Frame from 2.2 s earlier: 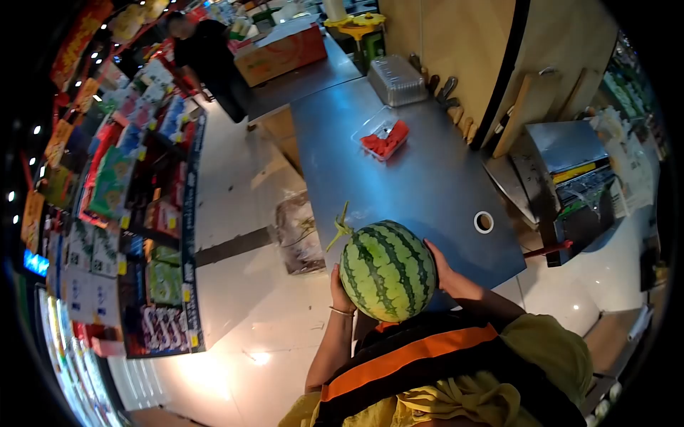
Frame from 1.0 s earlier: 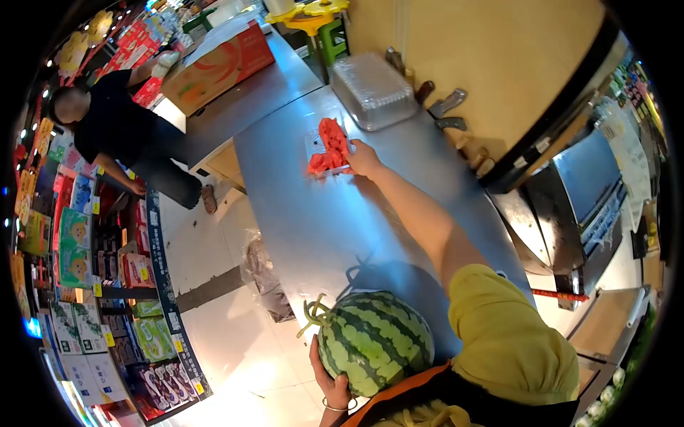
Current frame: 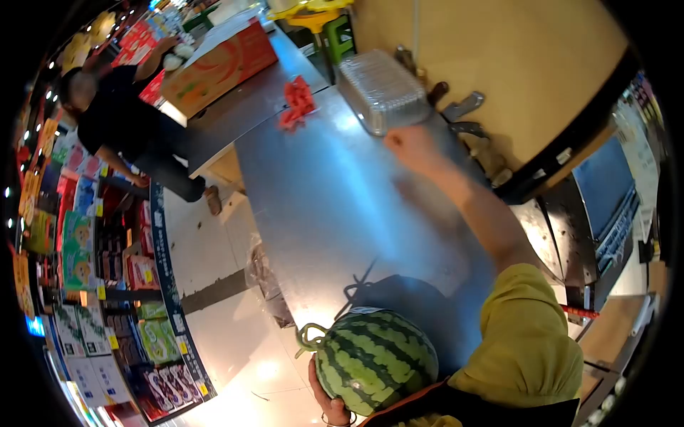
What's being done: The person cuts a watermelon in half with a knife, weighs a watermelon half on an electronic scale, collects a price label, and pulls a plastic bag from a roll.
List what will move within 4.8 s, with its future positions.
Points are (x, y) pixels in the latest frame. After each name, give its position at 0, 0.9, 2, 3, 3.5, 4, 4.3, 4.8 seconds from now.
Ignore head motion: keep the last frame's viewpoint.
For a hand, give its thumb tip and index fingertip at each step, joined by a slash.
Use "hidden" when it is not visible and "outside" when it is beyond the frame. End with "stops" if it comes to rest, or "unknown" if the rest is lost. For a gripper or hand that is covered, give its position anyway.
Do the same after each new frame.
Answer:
striped green watermelon: (375, 361) (370, 366) (368, 367) (368, 380) (372, 407) (379, 391) (374, 375) (351, 363)
curved knife with light wooden handle: (499, 177) (488, 173) (517, 171) (441, 340) (428, 345) (356, 299) (370, 285) (368, 291)
green watermelon vine stem: (308, 338) (297, 335) (301, 327) (296, 325) (301, 332) (330, 292) (326, 285) (330, 307)
left hand: (337, 399)/(312, 360) (322, 400)/(307, 361) (320, 397)/(306, 358) (306, 371)/(302, 347) (281, 374)/(324, 365) (302, 334)/(320, 328) (301, 310)/(303, 308) (278, 300)/(292, 307)
right hand: (388, 139)/(391, 141) (490, 171)/(490, 168) (546, 171)/(547, 156) (444, 358)/(438, 346) (420, 359)/(419, 347) (372, 323)/(368, 310) (381, 310)/(380, 303) (384, 286)/(375, 279)

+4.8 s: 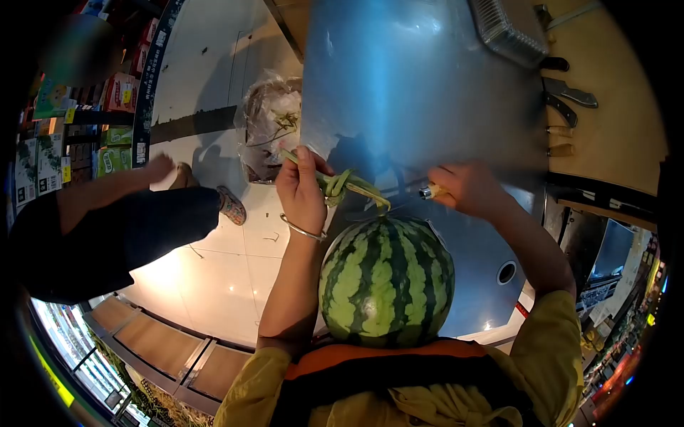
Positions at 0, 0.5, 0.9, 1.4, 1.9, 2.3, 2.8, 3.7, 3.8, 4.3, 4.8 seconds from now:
striped green watermelon: (387, 282) (376, 251) (369, 255) (403, 329) (412, 424) outside outside outside stops
curved knife with light wooden handle: (420, 191) (447, 142) (440, 154) (468, 296) (475, 263) (441, 372) (413, 378) (410, 377) (410, 375) (412, 367) (414, 366)
green watermelon vine stem: (337, 184) (304, 186) (280, 128) (280, 128) hidden hidden hidden hidden hidden hidden hidden
left hand: (310, 148)/(321, 166) (256, 165)/(276, 162) (267, 147)/(258, 150) (363, 295)/(366, 236) (379, 374)/(333, 340) (391, 370)/(349, 361) (387, 374)/(343, 357) (375, 368)/(339, 344) stops
right hand: (437, 194)/(434, 181) (457, 155)/(462, 147) (426, 189)/(434, 189) (426, 330)/(440, 311) (446, 302)/(447, 276) (430, 390)/(437, 375) (410, 397)/(420, 387) (409, 395)/(419, 385) (409, 393)/(419, 383) (410, 387)/(420, 375) (410, 385)/(421, 375)

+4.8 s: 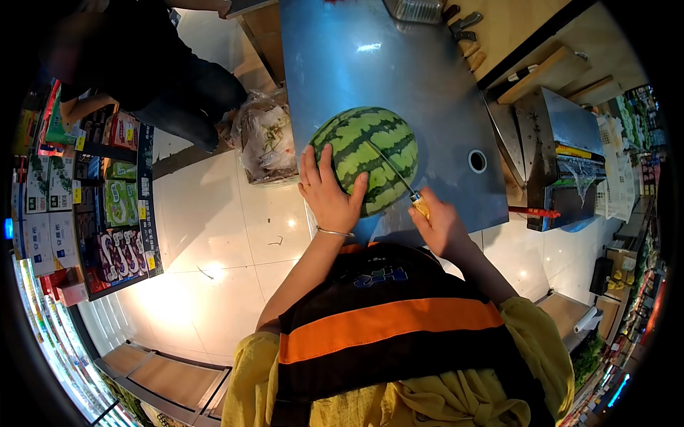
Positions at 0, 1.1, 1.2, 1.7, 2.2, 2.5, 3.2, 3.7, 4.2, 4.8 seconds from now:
striped green watermelon: (363, 160) (366, 156) (366, 156) (366, 152) (355, 157) (368, 152) (373, 146) stops
curved knife with light wooden handle: (404, 183) (407, 196) (406, 196) (447, 219) (430, 161) (438, 106) (448, 145) (418, 177) (419, 180) (413, 168)
left hand: (366, 174)/(328, 147) (361, 166)/(326, 139) (358, 163)/(324, 138) (351, 157)/(314, 135) (318, 138)/(305, 135) (342, 170)/(306, 154) (377, 171)/(329, 135) (376, 174)/(339, 131) stops
right hand: (413, 211)/(418, 199) (412, 224)/(421, 214) (413, 227)/(421, 217) (438, 241)/(442, 237) (420, 174)/(417, 170) (434, 123)/(431, 115) (448, 177)/(447, 168) (423, 201)/(426, 191) (424, 202)/(428, 192) (425, 196)/(428, 185)

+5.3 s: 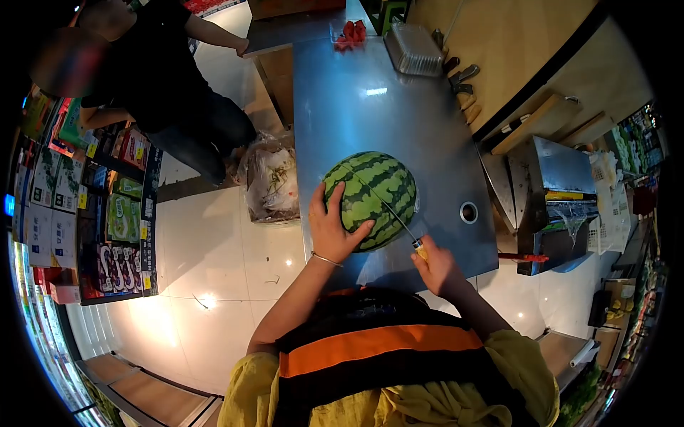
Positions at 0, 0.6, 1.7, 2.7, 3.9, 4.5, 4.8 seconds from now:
striped green watermelon: (368, 201) (370, 193) (373, 188) (364, 172) (345, 120) (342, 125) (341, 128)
curved knife with light wooden handle: (407, 231) (399, 228) (395, 250) (396, 259) (403, 99) (375, 144) (368, 143)
left hand: (370, 222)/(342, 184) (371, 198)/(373, 174) (369, 183)/(371, 161) (363, 154)/(348, 130) (343, 89)/(332, 84) unknown
right hand: (414, 256)/(420, 243) (406, 255)/(413, 243) (395, 269)/(402, 258) (399, 272)/(405, 265) (396, 120)/(401, 125) (378, 165)/(385, 165) (370, 166)/(379, 167)

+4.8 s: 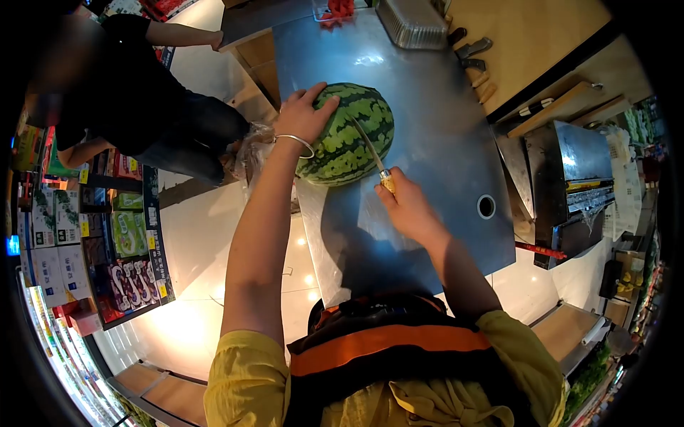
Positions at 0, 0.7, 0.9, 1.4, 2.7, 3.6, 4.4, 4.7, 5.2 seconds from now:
striped green watermelon: (340, 133) (340, 137) (341, 139) (341, 143) (340, 149) (341, 149) (353, 182) (357, 189) (369, 185)
curved knife with light wooden handle: (374, 157) (368, 178) (368, 183) (362, 215) (378, 176) (380, 211) (433, 140) (424, 157) (430, 214)
left hand: (335, 100)/(320, 85) (341, 108)/(315, 89) (343, 110)/(319, 90) (346, 116)/(323, 91) (333, 140)/(310, 111) (329, 135)/(314, 111) (360, 218)/(345, 173) (339, 205)/(329, 162) (358, 183)/(346, 141)
right hand: (379, 187)/(390, 184) (367, 207)/(379, 205) (367, 213)/(380, 209) (357, 237)/(368, 232) (389, 206)/(394, 199) (384, 235)/(391, 226) (434, 170)/(431, 163) (425, 184)/(419, 178) (439, 229)/(440, 225)

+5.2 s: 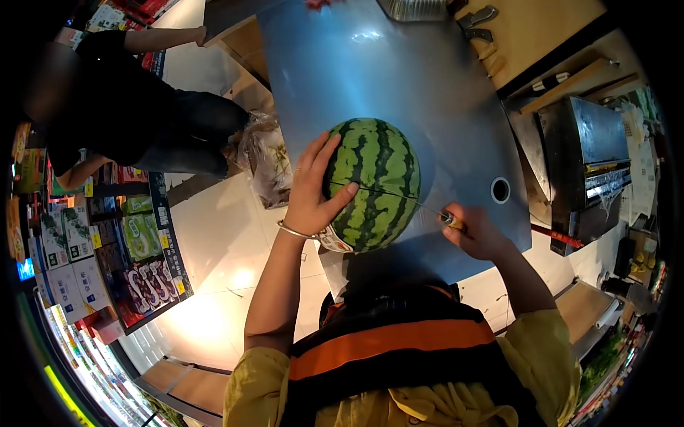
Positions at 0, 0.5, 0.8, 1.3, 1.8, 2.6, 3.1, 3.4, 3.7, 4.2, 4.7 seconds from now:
striped green watermelon: (366, 186) (367, 182) (367, 180) (358, 176) (345, 159) (352, 156) (352, 152) (351, 153) (350, 149) (346, 156) (354, 157)
curved knife with light wooden handle: (436, 213) (438, 212) (435, 224) (451, 184) (413, 159) hidden hidden hidden hidden hidden hidden
left hand: (353, 184)/(336, 137) (349, 179)/(323, 140) (339, 178)/(319, 160) (345, 183)/(331, 171) (352, 188)/(345, 177) (355, 183)/(351, 176) (348, 180)/(353, 152) (348, 180)/(355, 150) (347, 151)/(352, 135) (351, 148)/(350, 138) (350, 155)/(347, 147)
right hand: (447, 228)/(449, 223) (447, 231)/(450, 219) (443, 238)/(446, 227) (458, 215)/(467, 186) (356, 174)/(340, 145) (384, 176)/(364, 152) (371, 162)/(365, 153) (375, 166)/(367, 155) (370, 156)/(362, 146) (370, 160)/(368, 155) (377, 169)/(373, 160)

